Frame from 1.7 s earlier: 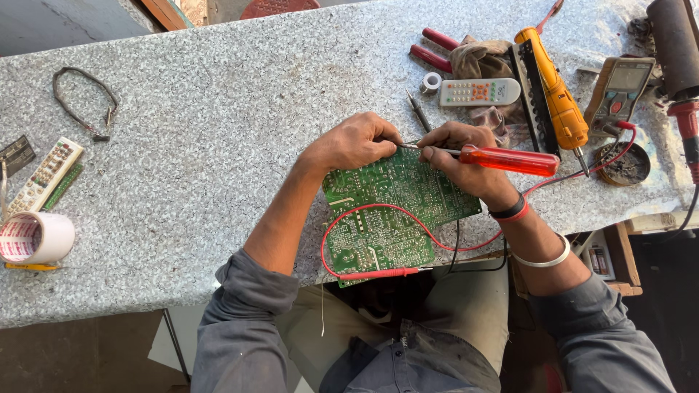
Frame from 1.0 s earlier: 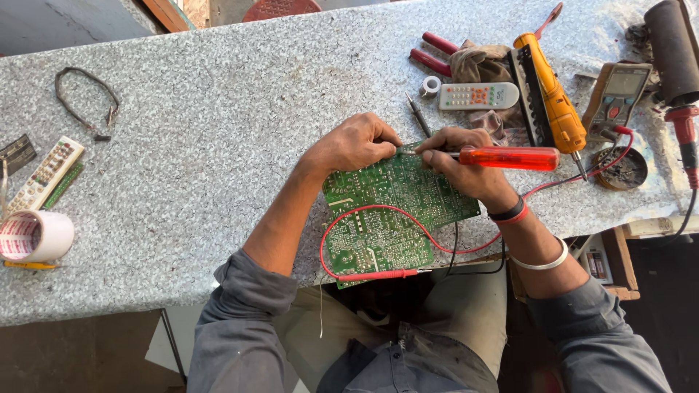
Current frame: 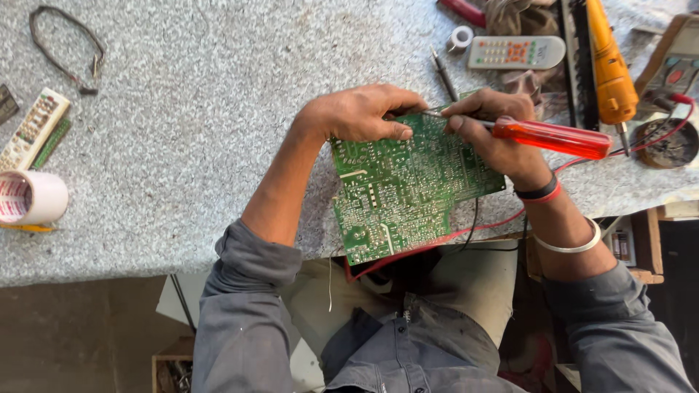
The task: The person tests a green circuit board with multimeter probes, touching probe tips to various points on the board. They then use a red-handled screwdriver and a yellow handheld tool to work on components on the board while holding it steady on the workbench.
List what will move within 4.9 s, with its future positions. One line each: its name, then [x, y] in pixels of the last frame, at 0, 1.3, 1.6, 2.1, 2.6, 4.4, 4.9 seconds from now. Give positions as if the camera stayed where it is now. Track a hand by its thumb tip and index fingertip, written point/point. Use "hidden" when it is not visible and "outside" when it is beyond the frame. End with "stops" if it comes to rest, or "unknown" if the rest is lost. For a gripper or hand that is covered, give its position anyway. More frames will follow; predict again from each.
green circuit board: [408, 183] [407, 183] [408, 181] [413, 175] [417, 170] [413, 180] [413, 180]
red-handled screwdriver: [522, 131] [524, 127] [526, 128] [619, 85] [460, 70] [448, 66] [448, 66]
left hand: [410, 139]/[427, 109] [413, 138]/[426, 110] [411, 140]/[422, 113] [406, 133]/[412, 118] [417, 115]/[389, 129] unknown
right hand: [456, 118]/[451, 113] [462, 115]/[453, 111] [460, 115]/[452, 111] [557, 45]/[557, 40] [480, 96]/[500, 99] [499, 88]/[503, 90] [512, 74]/[516, 73]

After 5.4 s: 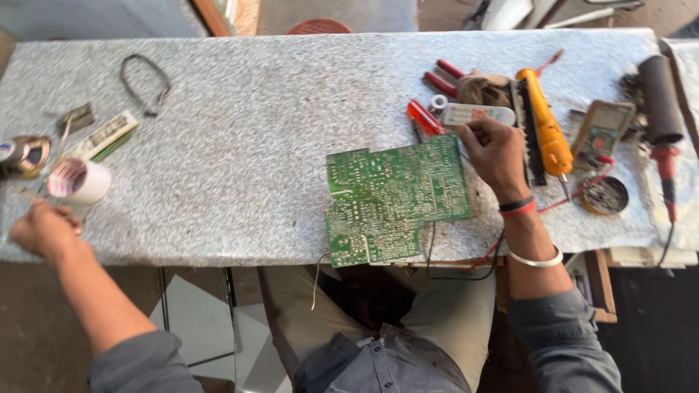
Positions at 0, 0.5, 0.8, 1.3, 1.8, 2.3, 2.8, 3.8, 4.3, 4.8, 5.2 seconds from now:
yellow tweezers: [37, 200] [365, 112] [419, 135] [420, 151] [439, 138] [437, 153] [437, 148] [439, 149] [446, 130] [480, 126] [459, 154]
left hand: [30, 179]/[44, 192] [342, 129]/[340, 128] [415, 139]/[408, 133] [412, 155]/[398, 148] [405, 156]/[401, 149] [396, 172]/[395, 160] [400, 153]/[401, 143] [403, 156]/[405, 145] [403, 153]/[403, 147] [407, 161]/[407, 156] [407, 162]/[408, 154]
right hand: [459, 127]/[466, 129] [461, 127]/[472, 111] [427, 152]/[427, 129] [422, 162]/[421, 147] [438, 146]/[427, 137] [436, 162]/[415, 153] [441, 157]/[416, 149] [436, 153]/[417, 149] [455, 132]/[447, 128] [476, 129]/[465, 117] [434, 154]/[429, 150]

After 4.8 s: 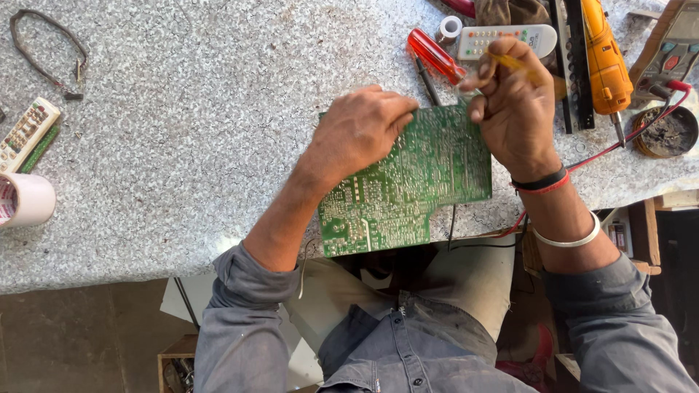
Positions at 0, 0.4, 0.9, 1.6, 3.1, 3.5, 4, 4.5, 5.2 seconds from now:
green circuit board: [399, 178] [400, 180] [400, 180] [402, 180] [392, 146] [399, 152] [401, 157] stops
yellow tweezers: [518, 67] [485, 106] [483, 110] [480, 115] [493, 129] [468, 139] [448, 143] [447, 144] [488, 120]
left hand: [415, 120]/[414, 110] [416, 123]/[416, 109] [417, 123]/[416, 111] [419, 121]/[415, 113] [397, 85]/[394, 77] [405, 93]/[403, 84] [408, 98]/[404, 88] stops
right hand: [510, 68]/[493, 52] [450, 107]/[443, 101] [455, 108]/[441, 108] [449, 113]/[439, 109] [460, 120]/[448, 113] [431, 135]/[435, 129] [418, 148]/[419, 140] [419, 145]/[418, 139] [453, 115]/[452, 119]

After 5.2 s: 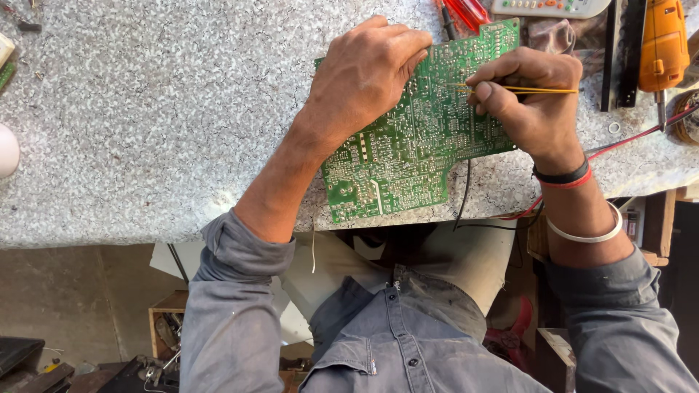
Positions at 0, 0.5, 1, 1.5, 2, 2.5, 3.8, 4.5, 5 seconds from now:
yellow tweezers: [520, 90] [502, 100] [501, 99] [502, 100] [539, 78] [523, 89] [504, 97] [507, 95] [510, 83]
left hand: [430, 57]/[427, 43] [429, 58]/[426, 43] [428, 59]/[427, 43] [427, 60]/[427, 43] [429, 59]/[427, 44] [428, 57]/[427, 43] [427, 59]/[426, 45] [440, 77]/[435, 33] [439, 94]/[441, 77]
right hand: [480, 80]/[477, 85] [465, 100]/[465, 96] [463, 105]/[463, 97] [468, 102]/[465, 97] [511, 71]/[496, 82] [482, 85]/[477, 90] [469, 109]/[463, 93] [469, 108]/[465, 93] [473, 99]/[473, 83]

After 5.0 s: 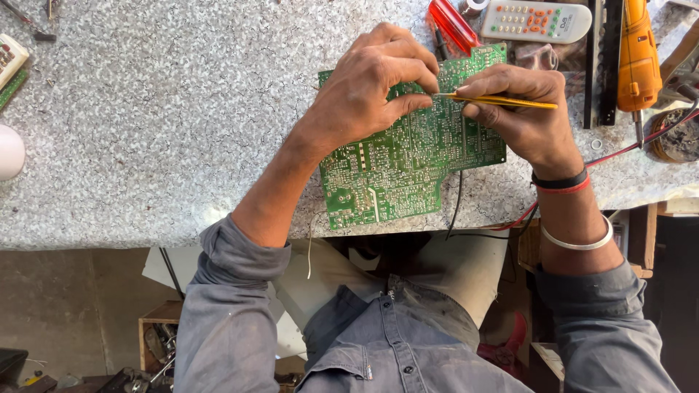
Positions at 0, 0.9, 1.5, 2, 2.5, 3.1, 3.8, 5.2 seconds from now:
yellow tweezers: [498, 100] [488, 118] [488, 120] [549, 82] [524, 101] [501, 107] [489, 109] [487, 107]
left hand: [432, 108]/[434, 93] [430, 103]/[433, 56] [429, 103]/[432, 55] [429, 125]/[432, 57] [430, 126]/[433, 58] [430, 124]/[433, 57] [431, 112]/[443, 81] [428, 111]/[429, 100]
right hand: [464, 114]/[464, 99] [454, 124]/[450, 114] [455, 126]/[450, 117] [518, 83]/[515, 82] [483, 101]/[487, 101] [464, 106]/[468, 100] [455, 114]/[456, 100] [448, 119]/[455, 98]

